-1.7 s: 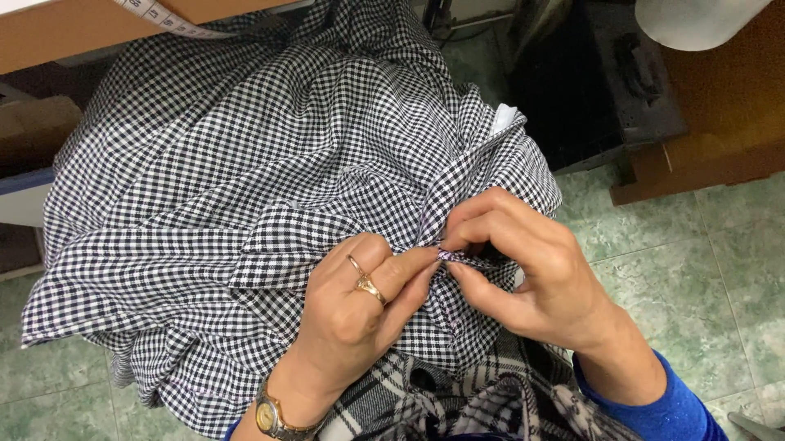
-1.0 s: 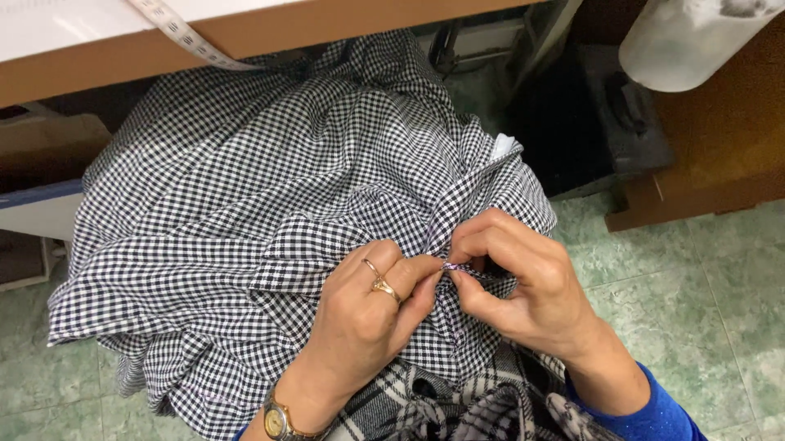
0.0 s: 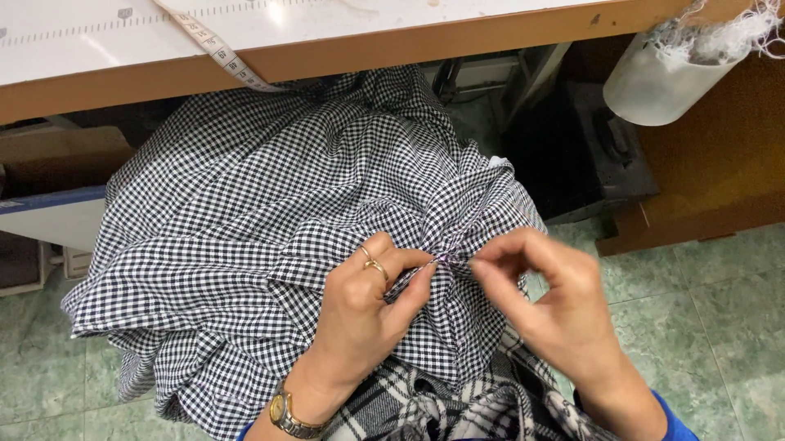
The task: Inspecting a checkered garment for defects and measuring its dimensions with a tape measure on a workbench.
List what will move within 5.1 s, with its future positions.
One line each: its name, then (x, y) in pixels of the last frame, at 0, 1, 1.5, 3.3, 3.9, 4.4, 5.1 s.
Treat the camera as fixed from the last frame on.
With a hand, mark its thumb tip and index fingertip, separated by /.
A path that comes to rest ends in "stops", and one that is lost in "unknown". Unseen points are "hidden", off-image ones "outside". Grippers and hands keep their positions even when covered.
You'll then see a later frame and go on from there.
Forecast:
black-and-white checkered garment: (307, 233) (344, 227) (345, 229) (303, 240) (284, 236) (300, 232) (220, 243)
left hand: (430, 268)/(429, 258) (338, 334)/(310, 243) (254, 287)/(258, 281) (4, 304)/(1, 285) (425, 224)/(432, 211) (445, 236)/(442, 231) (357, 185)/(353, 196)
right hand: (474, 267)/(480, 264) (635, 190)/(633, 187) (641, 192)/(639, 185) (427, 226)/(431, 230) (444, 221)/(443, 218) (456, 235)/(458, 230) (394, 258)/(404, 259)

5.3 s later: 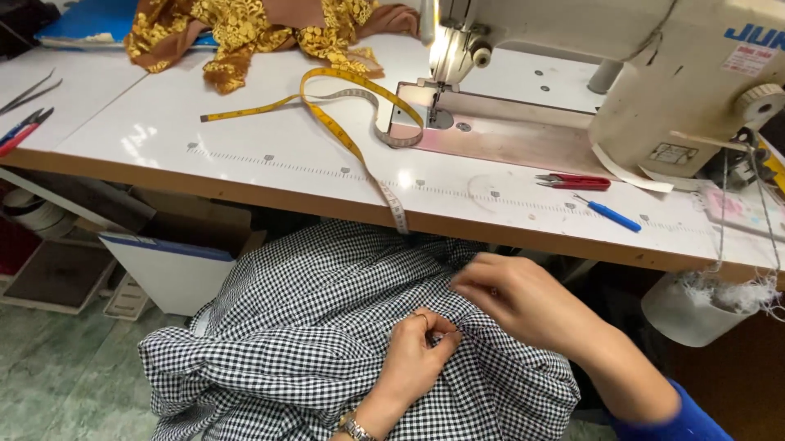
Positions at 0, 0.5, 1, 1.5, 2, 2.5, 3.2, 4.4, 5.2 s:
black-and-white checkered garment: (350, 331) (326, 329) (329, 330) (348, 350) (347, 355) (366, 348) (408, 337) (421, 336) (426, 335)
yellow and white tape measure: (331, 127) (337, 131) (339, 137) (341, 133) (270, 207) (256, 250) (260, 317) (257, 333) (249, 337)
left hand: (461, 333)/(455, 338) (451, 336)/(448, 340) (456, 337)/(453, 338) (482, 352)/(477, 351) (492, 374)/(492, 368) (495, 366)/(492, 364) (510, 362)/(503, 363) (518, 370)/(510, 371) (523, 377)/(517, 376)
right hand: (456, 294)/(452, 291) (394, 252)/(408, 262) (402, 258)/(405, 269) (404, 245)/(409, 262) (387, 315)/(378, 326) (440, 270)/(437, 270) (492, 430)/(483, 433) (542, 423)/(553, 408) (535, 393)/(536, 400)

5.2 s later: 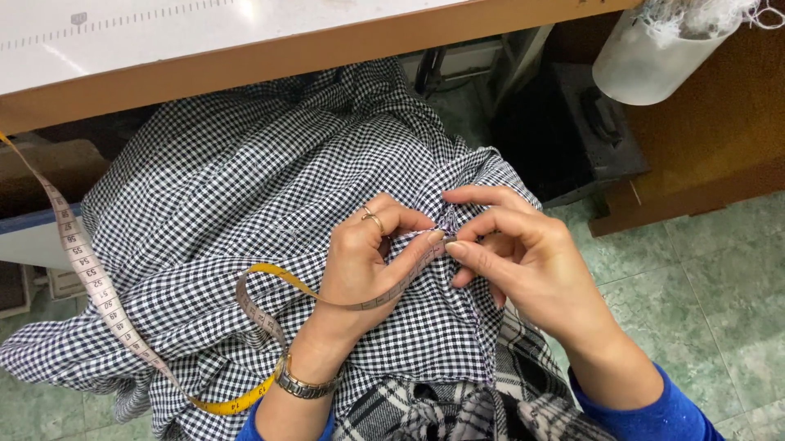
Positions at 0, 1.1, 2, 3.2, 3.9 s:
black-and-white checkered garment: (294, 233) (295, 222) (287, 238) (311, 262) (300, 261)
yellow and white tape measure: (110, 306) (124, 311) (129, 330) (320, 354) (279, 311)
left hand: (439, 234)/(433, 235) (430, 235)/(435, 235) (420, 246)/(408, 245) (289, 360)/(304, 359) (237, 305)/(219, 297)
right hand: (455, 249)/(459, 256) (445, 248)/(457, 253) (474, 241)/(471, 227) (569, 204)/(555, 197) (559, 195)/(549, 188)

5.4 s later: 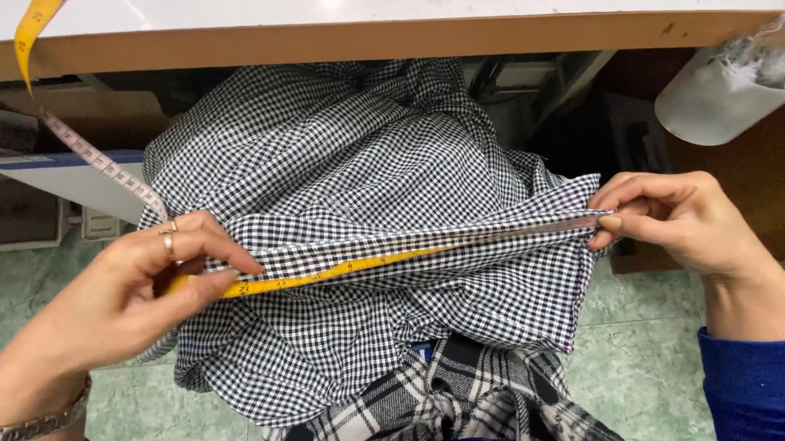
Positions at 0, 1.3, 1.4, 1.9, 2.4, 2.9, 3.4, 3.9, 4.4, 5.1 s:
black-and-white checkered garment: (362, 227) (351, 228) (358, 226) (386, 210) (391, 204) (379, 224) (371, 231) (366, 229) (326, 229) (281, 243)
yellow and white tape measure: (294, 281) (336, 260) (342, 257) (368, 250) (376, 252) (383, 273) (383, 269) (377, 264) (336, 248) (248, 249)
left hand: (229, 274)/(257, 272) (243, 276)/(184, 296) (246, 271)/(184, 293) (233, 266)/(235, 252) (233, 263)/(230, 254) (263, 294)/(248, 286) (265, 292)/(270, 274) (275, 277)/(273, 277) (310, 247)/(301, 254) (206, 273)/(197, 264)
right hand: (606, 224)/(598, 218) (613, 226)/(602, 222) (613, 226)/(603, 221) (619, 241)/(610, 233) (633, 248)/(626, 244) (696, 246)/(684, 237) (639, 243)/(640, 241) (671, 229)/(655, 248) (404, 260)/(380, 211) (383, 212)/(373, 214)

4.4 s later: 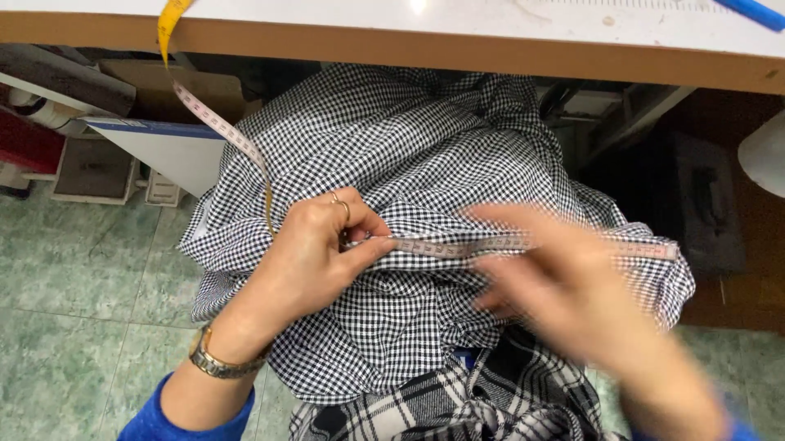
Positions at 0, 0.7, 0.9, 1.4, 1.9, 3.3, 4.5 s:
black-and-white checkered garment: (411, 227) (368, 233) (371, 220) (386, 229) (392, 234) stops
yellow and white tape measure: (417, 246) (336, 233) (337, 243) (365, 230) (377, 211) (383, 257) (384, 258)
left hand: (393, 241)/(384, 246) (297, 248)/(291, 238) (263, 241)/(233, 286) (281, 219)/(278, 193) (262, 190)/(270, 185) (321, 235)/(316, 215) (307, 224)/(303, 229)
right hand: (486, 268)/(468, 217) (468, 219)/(456, 220) (546, 198)/(542, 199) (614, 209)/(606, 212) (654, 213)/(642, 216) (655, 222)/(647, 222) (652, 228)/(641, 227)

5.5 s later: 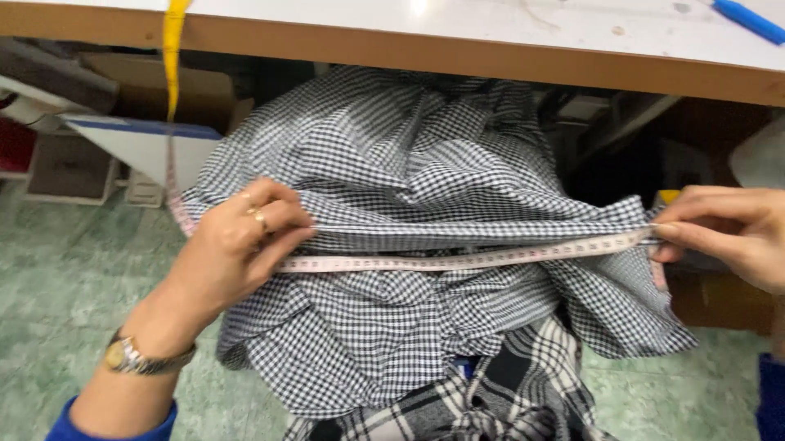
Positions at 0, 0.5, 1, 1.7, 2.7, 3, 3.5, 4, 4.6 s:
black-and-white checkered garment: (405, 233) (404, 235) (405, 239) (399, 242) (404, 229) (397, 224) (410, 223) (398, 232) (351, 202)
yellow and white tape measure: (386, 263) (389, 263) (385, 262) (386, 264) (385, 237) (390, 235) (402, 238) (398, 243) (190, 254)
left hand: (308, 231)/(306, 225) (288, 213)/(304, 217) (342, 277)/(320, 248) (338, 285)/(318, 269) (310, 242)/(292, 245) (310, 240)/(284, 243) (301, 245)/(292, 239) (308, 245)/(305, 242) (319, 250)/(317, 244)
right hand: (659, 233)/(652, 234) (662, 237)/(652, 233) (656, 240)/(644, 236) (659, 241)/(647, 243) (660, 235)/(650, 238) (658, 234)/(648, 236) (673, 240)/(661, 243) (665, 230)/(657, 230) (331, 254)/(317, 240)

